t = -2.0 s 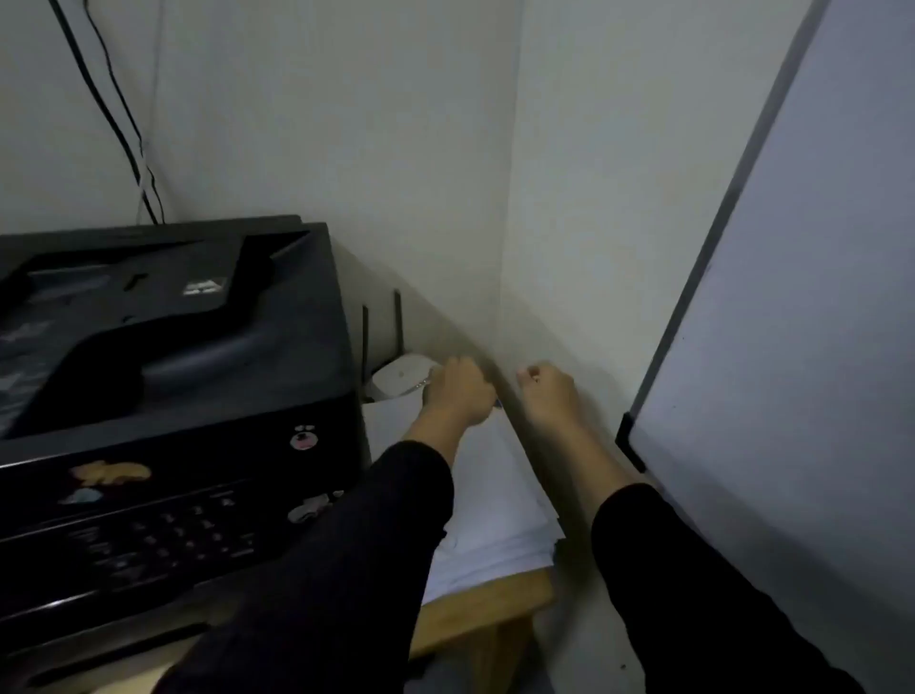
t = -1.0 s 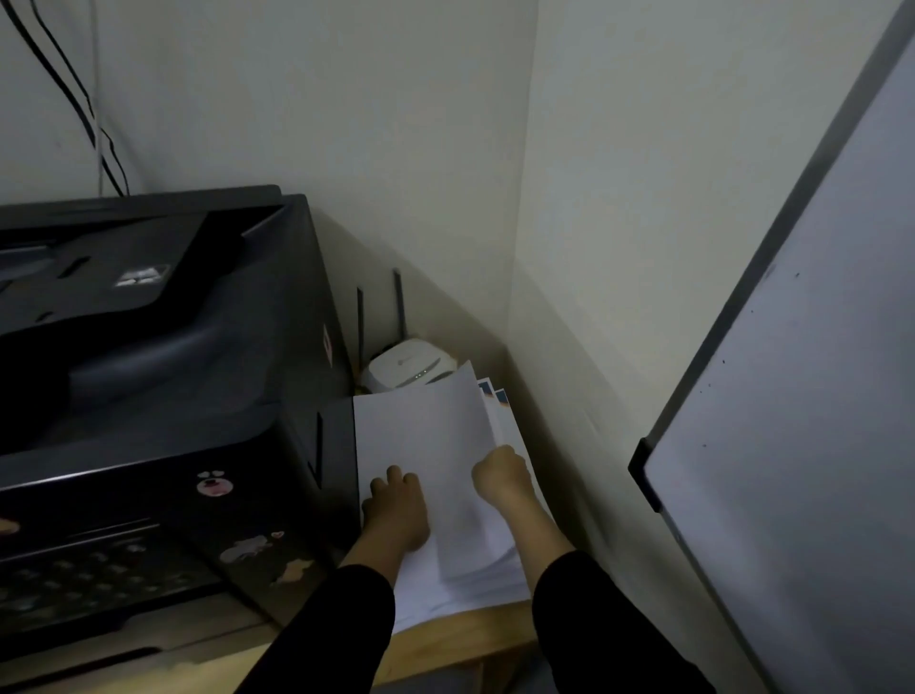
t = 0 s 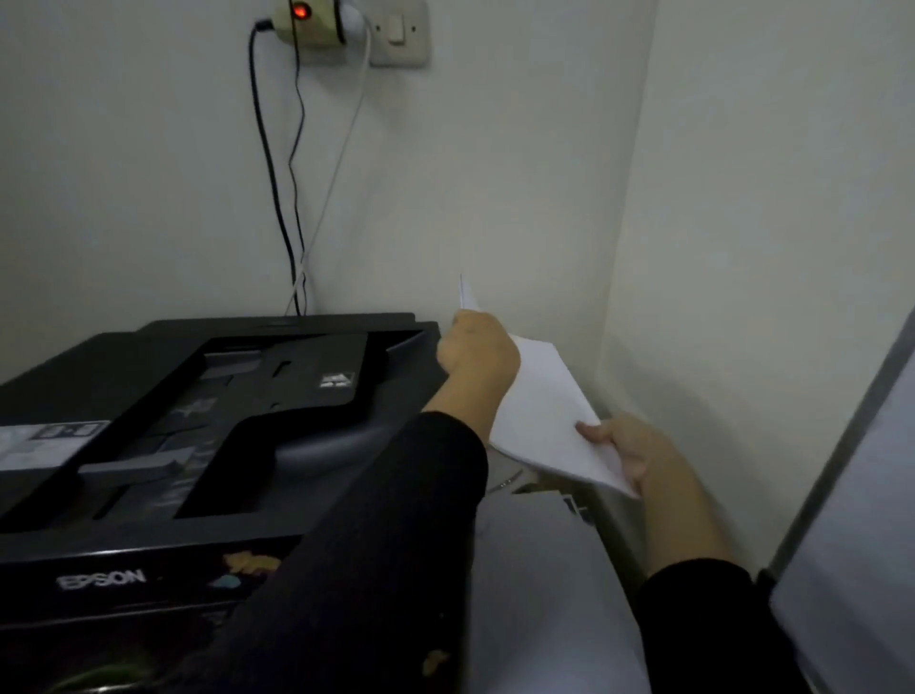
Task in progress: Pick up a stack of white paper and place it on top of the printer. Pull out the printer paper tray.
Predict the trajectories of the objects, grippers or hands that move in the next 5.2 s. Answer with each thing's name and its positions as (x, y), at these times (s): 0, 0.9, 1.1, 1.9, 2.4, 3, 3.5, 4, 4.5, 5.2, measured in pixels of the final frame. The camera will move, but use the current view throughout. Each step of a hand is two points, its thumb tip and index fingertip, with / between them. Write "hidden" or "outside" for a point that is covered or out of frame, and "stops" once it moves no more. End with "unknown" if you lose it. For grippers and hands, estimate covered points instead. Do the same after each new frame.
stack of white paper: (529, 401) (95, 229) (63, 237) (74, 239) (48, 230) (54, 387) (47, 394) stops
left hand: (478, 340)/(465, 324) (42, 241)/(20, 220) (16, 260)/outside (31, 295)/(20, 289) outside outside (4, 357)/outside (37, 487)/(6, 428) outside outside
right hand: (571, 432)/(571, 445) (219, 290)/(216, 283) (174, 298)/(188, 276) (170, 300)/(192, 284) (160, 286)/(174, 278) (136, 380)/(154, 376) (121, 352)/(159, 327) (161, 475)/(202, 432) outside (245, 690)/outside

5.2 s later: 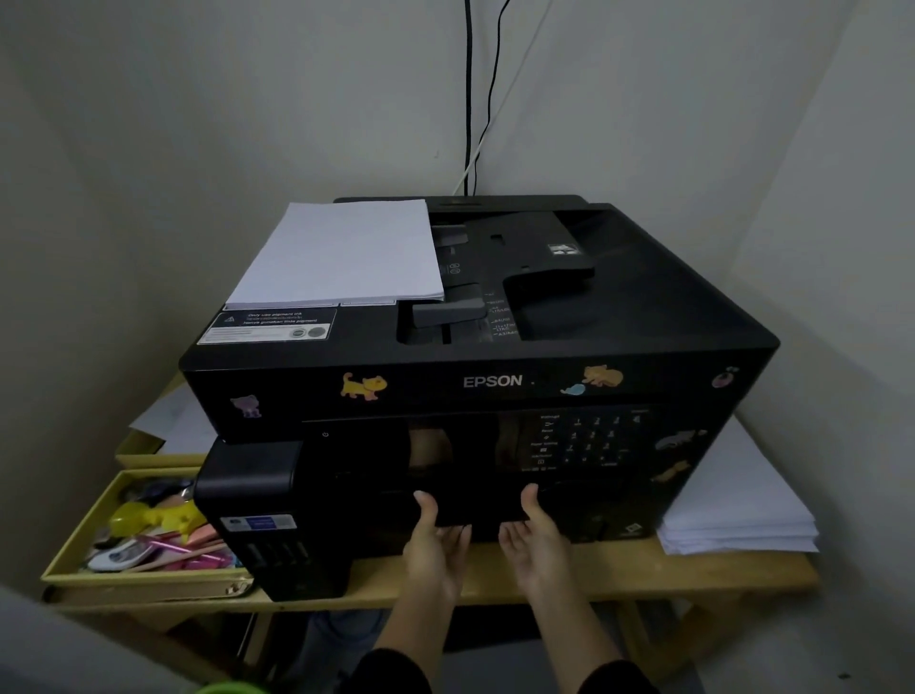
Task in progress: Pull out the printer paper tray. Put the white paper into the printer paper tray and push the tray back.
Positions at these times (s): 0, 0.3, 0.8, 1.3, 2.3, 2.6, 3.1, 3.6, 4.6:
black printer paper tray with blue guides: (479, 504) (482, 532) (490, 542) (491, 557) outside outside outside hidden hidden
left hand: (431, 487)/(458, 505) (429, 487)/(462, 515) (467, 513)/(378, 514) (462, 532)/(416, 509) outside outside outside (451, 532)/(371, 465) (309, 264)/(292, 256)
right hand: (520, 487)/(505, 501) (522, 482)/(503, 518) (512, 516)/(588, 517) (523, 535)/(538, 557) outside outside outside (486, 545)/(497, 511) (418, 253)/(428, 257)

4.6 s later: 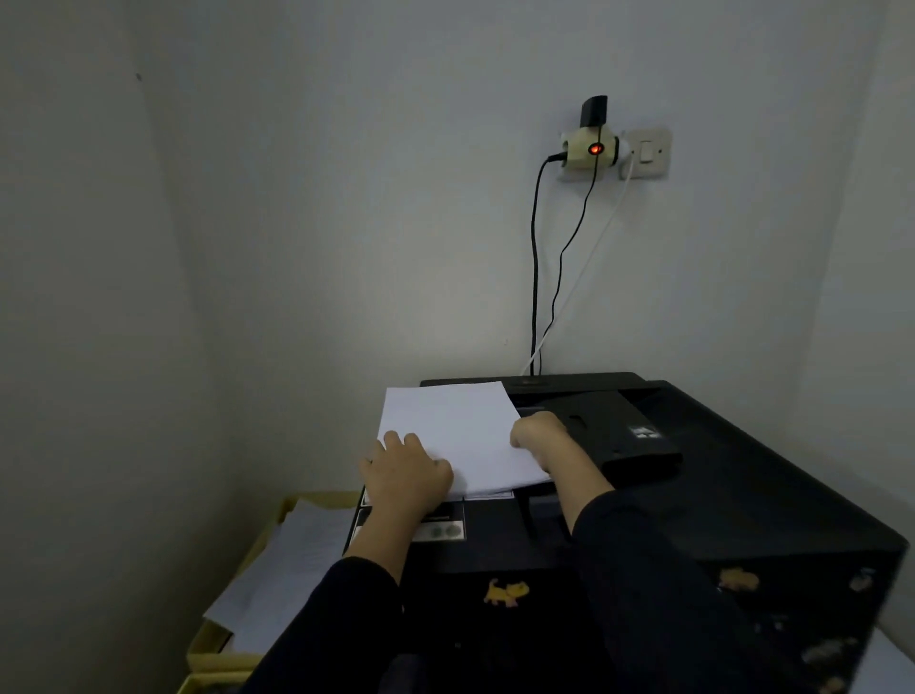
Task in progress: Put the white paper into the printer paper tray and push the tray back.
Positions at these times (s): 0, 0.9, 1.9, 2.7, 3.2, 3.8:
stack of white paper: (457, 436) (467, 376) (495, 370) outside outside outside
left hand: (430, 456)/(409, 446) (420, 394)/(393, 395) (425, 401)/(408, 394) outside outside outside
right hand: (518, 440)/(521, 441) (547, 394)/(532, 396) (574, 406)/(566, 406) outside outside outside

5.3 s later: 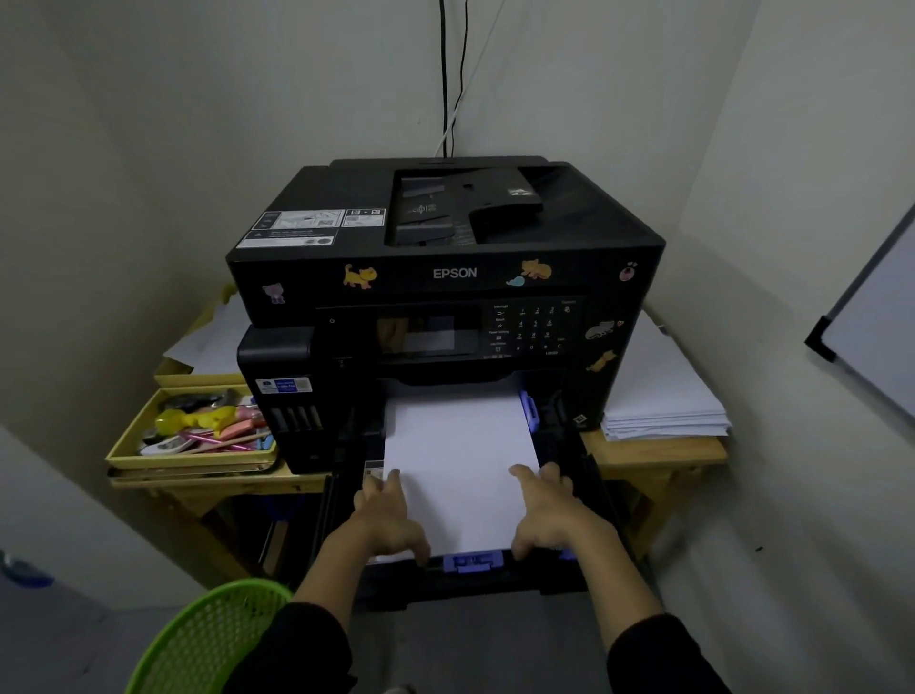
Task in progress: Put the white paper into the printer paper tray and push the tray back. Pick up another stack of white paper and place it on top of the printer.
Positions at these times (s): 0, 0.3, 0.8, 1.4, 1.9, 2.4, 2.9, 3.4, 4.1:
stack of white paper: (457, 469) (458, 467) (460, 468) (461, 466) (453, 411) (454, 403) (459, 397) hidden hidden
black printer paper tray with blue guides: (465, 494) (465, 494) (465, 494) (467, 488) (458, 438) (457, 426) (456, 413) (457, 402) (463, 394)
left hand: (426, 555)/(390, 466) (425, 550)/(392, 467) (461, 537)/(431, 459) (443, 563)/(450, 489) (443, 469)/(435, 407) (446, 441)/(368, 462) (394, 373)/(382, 429) (407, 369)/(413, 401) (438, 392)/(412, 410)
right hand: (516, 553)/(512, 468) (510, 550)/(518, 465) (489, 546)/(488, 472) (514, 560)/(491, 482) (493, 465)/(484, 407) (481, 422)/(561, 407) (519, 376)/(543, 410) (515, 371)/(521, 387) (530, 381)/(547, 402)

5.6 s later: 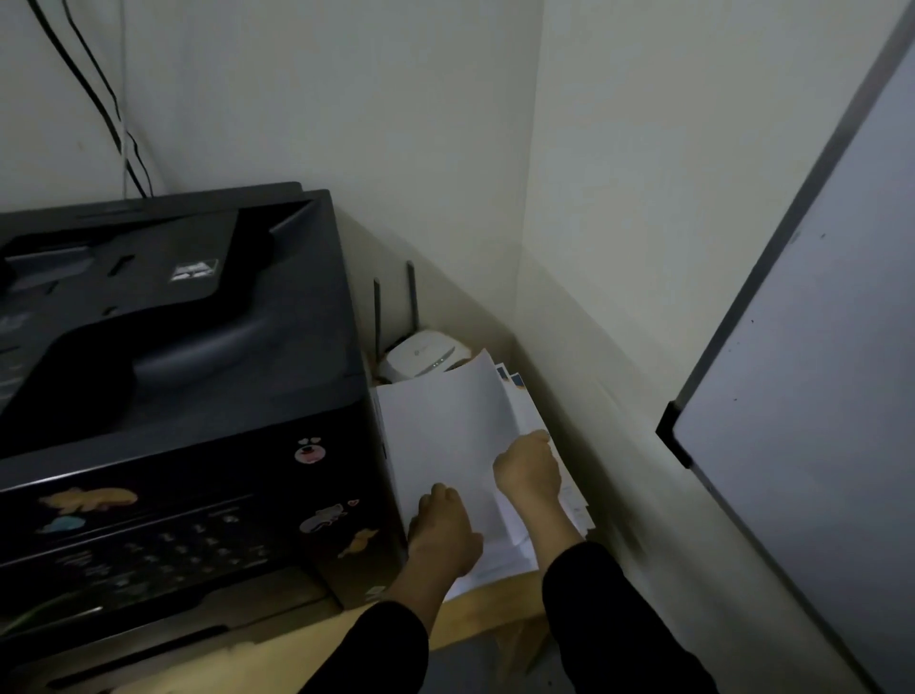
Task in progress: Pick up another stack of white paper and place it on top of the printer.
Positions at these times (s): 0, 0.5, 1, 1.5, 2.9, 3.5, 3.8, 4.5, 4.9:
stack of white paper: (457, 451) (480, 410) (429, 266) (70, 249) outside outside outside outside outside
left hand: (479, 528)/(456, 506) (476, 429)/(453, 410) (353, 224)/(345, 226) outside outside outside outside outside outside
right hand: (508, 454)/(530, 444) (553, 450)/(554, 448) (484, 322)/(491, 337) (173, 272)/(221, 256) outside outside outside outside outside

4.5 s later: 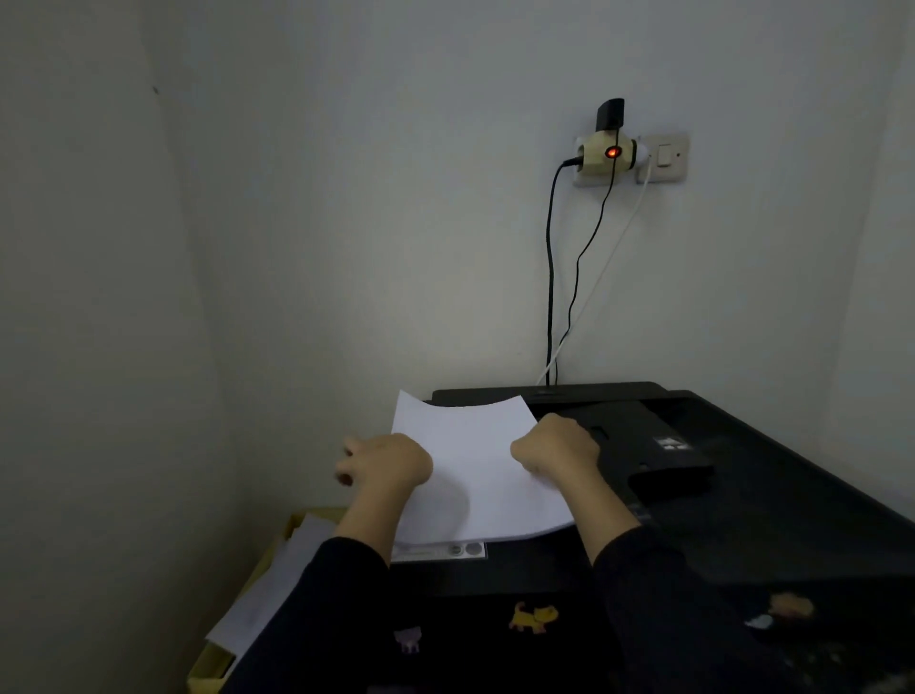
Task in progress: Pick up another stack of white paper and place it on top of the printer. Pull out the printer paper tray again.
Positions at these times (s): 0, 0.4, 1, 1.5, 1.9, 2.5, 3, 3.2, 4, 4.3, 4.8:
left hand: (402, 461)/(388, 464) (457, 419)/(430, 385) outside outside outside outside outside outside outside outside outside
right hand: (531, 452)/(536, 456) (568, 421)/(569, 388) outside/(764, 645) outside outside outside outside outside outside outside outside

